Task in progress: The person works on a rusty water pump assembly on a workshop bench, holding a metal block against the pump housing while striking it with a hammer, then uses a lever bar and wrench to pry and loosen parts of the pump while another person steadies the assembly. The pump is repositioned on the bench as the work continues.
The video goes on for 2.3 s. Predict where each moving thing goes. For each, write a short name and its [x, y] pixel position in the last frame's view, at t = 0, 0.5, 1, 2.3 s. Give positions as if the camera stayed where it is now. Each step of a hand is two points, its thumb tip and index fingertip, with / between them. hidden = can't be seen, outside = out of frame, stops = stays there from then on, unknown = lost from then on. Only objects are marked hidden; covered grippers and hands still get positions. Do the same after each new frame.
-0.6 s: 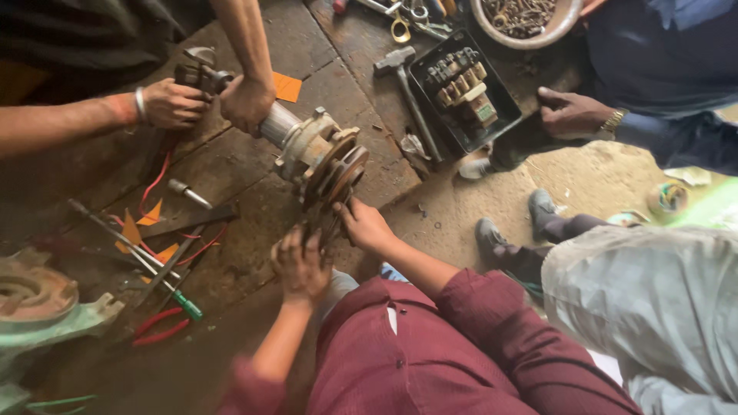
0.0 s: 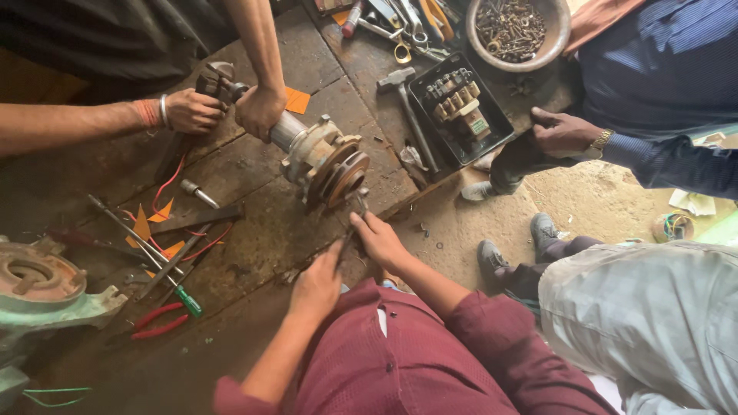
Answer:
steel wrench: [349, 231] [336, 204] [332, 219] [332, 217]
left hand: [342, 264]/[342, 234] [322, 231]/[321, 223] [323, 240]/[320, 229] [335, 234]/[322, 219]
right hand: [349, 212]/[350, 223] [341, 183]/[336, 205] [335, 196]/[328, 215] [330, 208]/[337, 210]

